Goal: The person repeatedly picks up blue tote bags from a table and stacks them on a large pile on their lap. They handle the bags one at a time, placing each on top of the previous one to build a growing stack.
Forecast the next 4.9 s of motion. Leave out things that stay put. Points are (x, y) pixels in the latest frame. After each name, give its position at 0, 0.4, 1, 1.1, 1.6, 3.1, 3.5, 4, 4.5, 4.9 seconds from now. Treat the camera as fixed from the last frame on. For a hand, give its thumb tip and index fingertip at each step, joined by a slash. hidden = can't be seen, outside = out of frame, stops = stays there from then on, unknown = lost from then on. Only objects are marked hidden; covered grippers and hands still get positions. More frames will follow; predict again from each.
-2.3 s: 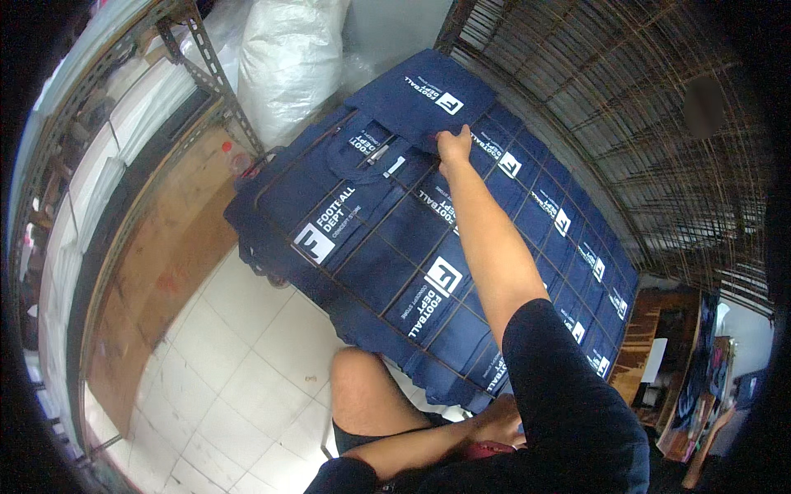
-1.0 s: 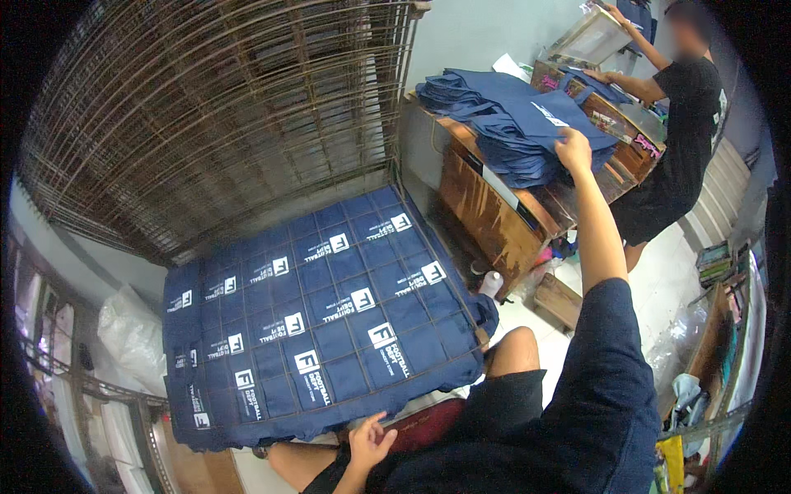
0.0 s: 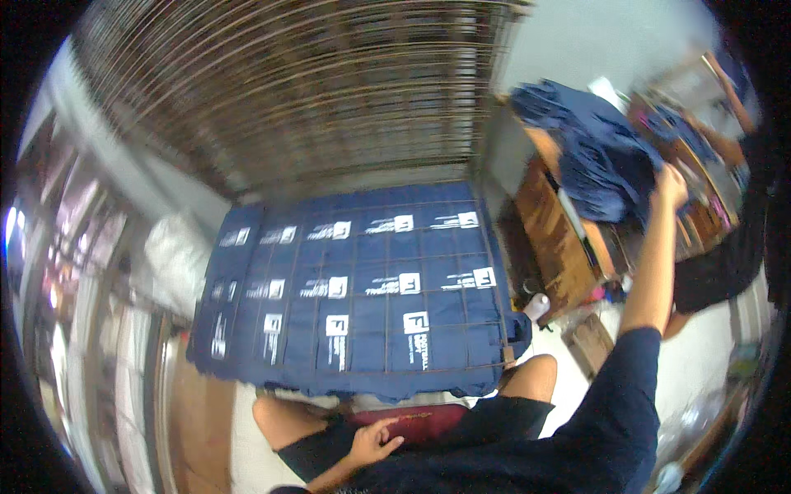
navy tote bag with white logo: (612, 138) (693, 175) (223, 337) (216, 319) (266, 223) (282, 230) stops
navy tote bag with white logo: hidden hidden hidden hidden hidden hidden hidden hidden (653, 146) (627, 139)
left hand: (403, 439)/(397, 419) (425, 445)/(426, 424) (456, 442)/(465, 437) (458, 439)/(467, 435) (468, 431)/(478, 428) (455, 432)/(468, 430) (436, 429)/(443, 409) (420, 430)/(427, 411) (333, 452)/(328, 444) (344, 452)/(334, 442)
right hand: (670, 159)/(669, 161) (712, 129)/(705, 106) (272, 283)/(245, 282) (251, 261)/(225, 255) (314, 249)/(317, 222) (345, 262)/(355, 239) (541, 268)/(556, 249) (676, 207)/(676, 204) (670, 166)/(657, 173) (645, 163)/(645, 168)

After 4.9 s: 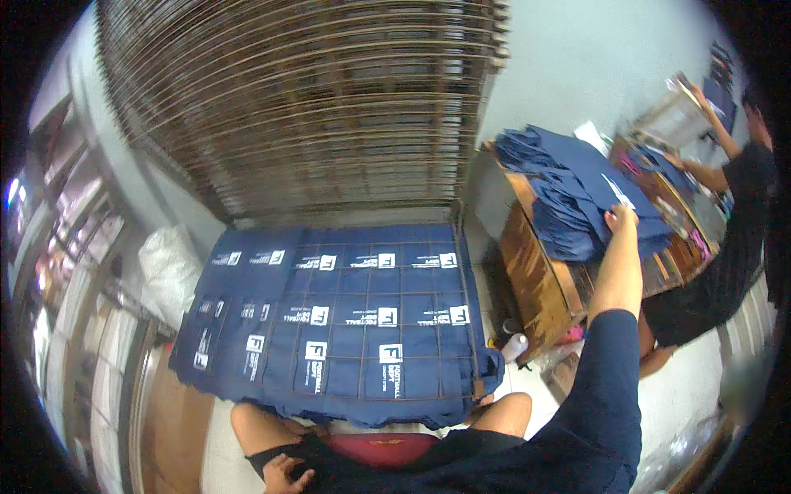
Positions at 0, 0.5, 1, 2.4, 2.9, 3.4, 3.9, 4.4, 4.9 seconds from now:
navy tote bag with white logo: (596, 179) (631, 189) (417, 228) (326, 263) (320, 265) stops
navy tote bag with white logo: hidden hidden hidden hidden hidden hidden hidden (615, 212) (508, 169)
right hand: (616, 200)/(617, 206) (668, 168)/(663, 168) (469, 192)/(433, 167) (362, 278)/(369, 259) (357, 275)/(365, 257) (381, 303)/(383, 282) (609, 228)/(617, 221) (663, 238)/(651, 229) (559, 236)/(538, 180)

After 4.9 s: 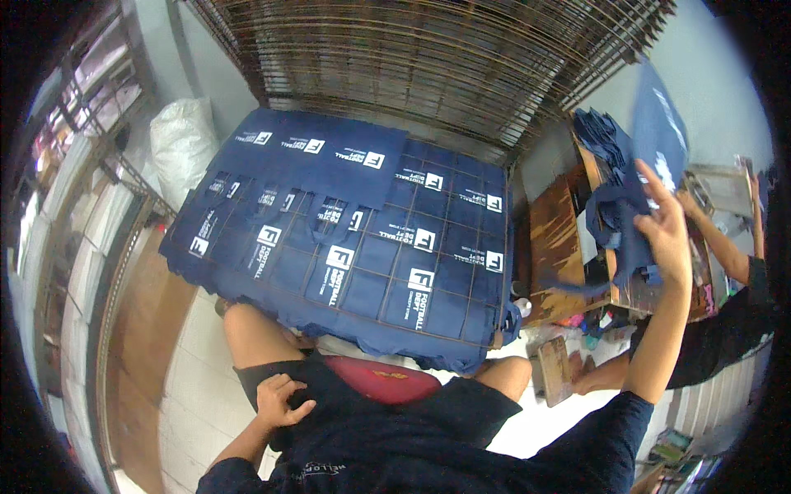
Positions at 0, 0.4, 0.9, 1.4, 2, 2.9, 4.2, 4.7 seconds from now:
navy tote bag with white logo: (655, 154) (393, 182) (416, 175) stops
left hand: (312, 404)/(301, 390) (307, 405)/(294, 392) (305, 406)/(293, 393) (306, 406)/(294, 392) (305, 406)/(294, 393) (309, 396)/(297, 389) (384, 396)/(366, 390) (384, 396)/(366, 390)
right hand: (638, 225)/(636, 169) (503, 201)/(457, 155) (460, 216)/(465, 193) (456, 215)/(461, 198) (454, 213)/(459, 197) (470, 344)/(473, 333) (411, 390)/(408, 383) (411, 391)/(408, 383)

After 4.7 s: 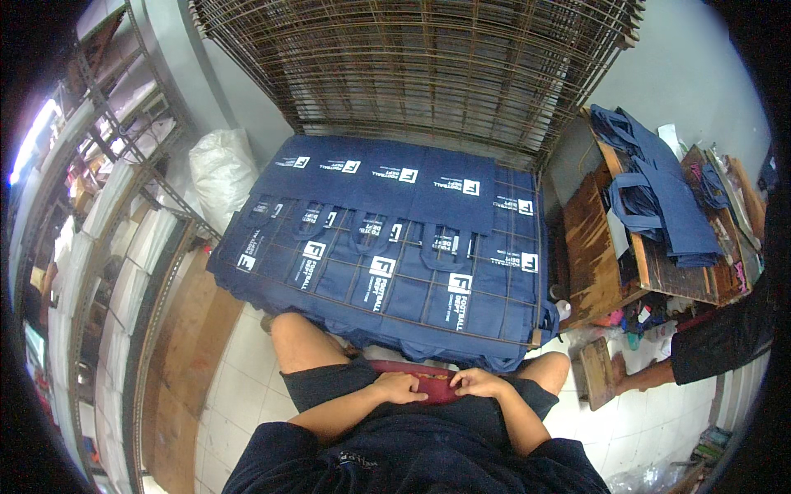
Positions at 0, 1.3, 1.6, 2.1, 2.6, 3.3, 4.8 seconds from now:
navy tote bag with white logo: hidden hidden (718, 183) (668, 174) (665, 168) (667, 165) (520, 194)
left hand: (428, 399)/(411, 394) (419, 398)/(405, 391) (416, 398)/(402, 393) (415, 399)/(399, 395) (417, 399)/(400, 394) (414, 396)/(397, 392) (339, 386)/(328, 382)
right hand: (455, 394)/(452, 387) (719, 243)/(713, 234) (726, 236)/(706, 241) (697, 180)/(685, 202) (687, 178)/(676, 189) (683, 176)/(676, 187) (557, 247)/(559, 220)

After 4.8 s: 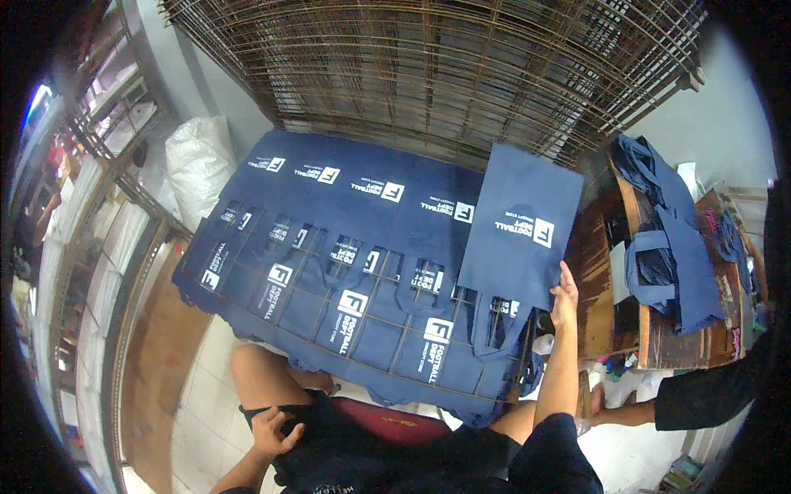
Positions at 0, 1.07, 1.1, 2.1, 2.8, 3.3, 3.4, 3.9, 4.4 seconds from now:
navy tote bag with white logo: hidden hidden hidden hidden hidden (746, 258) (746, 258) (681, 216) (672, 238)
left hand: (302, 427)/(290, 422) (304, 429)/(292, 423) (304, 429)/(291, 423) (302, 426)/(290, 421) (298, 426)/(288, 418) (293, 417)/(288, 409) (294, 414)/(289, 405) (308, 418)/(300, 408) (439, 457)/(460, 428)
right hand: (552, 291)/(559, 259) (548, 282)/(549, 260) (548, 282)/(549, 259) (545, 280)/(547, 258) (556, 285)/(566, 264) (724, 308)/(727, 288) (738, 304)/(726, 292) (699, 246)/(698, 248) (711, 223)/(726, 199)

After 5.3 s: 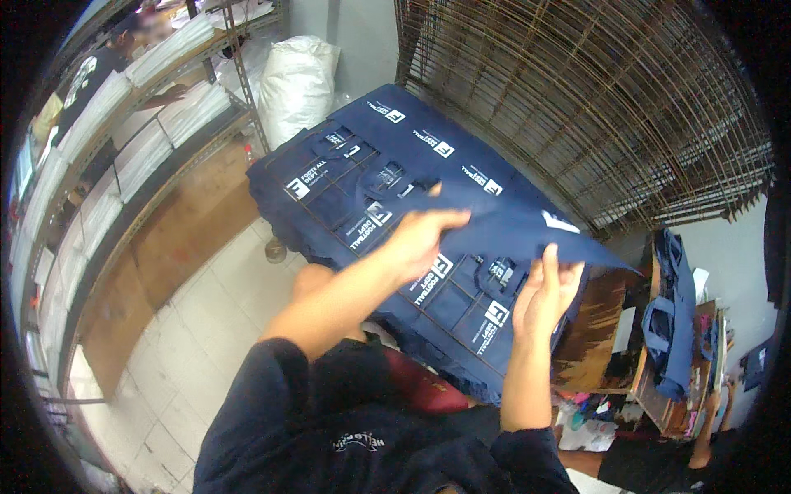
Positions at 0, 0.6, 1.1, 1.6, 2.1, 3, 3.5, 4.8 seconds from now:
navy tote bag with white logo: (513, 228) (313, 93) (316, 152) (317, 144) (318, 143) (333, 140) stops
navy tote bag with white logo: hidden hidden hidden hidden hidden (699, 343) (687, 340) (522, 159)
left hand: (467, 210)/(468, 188) (290, 112)/(289, 107) (308, 179)/(302, 181) (307, 177)/(297, 177) (310, 176)/(297, 182) (406, 358)/(403, 347) (403, 355)/(398, 344) (447, 126)/(451, 114)
right hand: (551, 251)/(569, 237) (500, 347)/(507, 336) (496, 359)/(503, 349) (494, 360)/(500, 352) (493, 360)/(498, 352) (678, 370)/(683, 373) (668, 342)/(673, 334) (585, 206)/(598, 174)

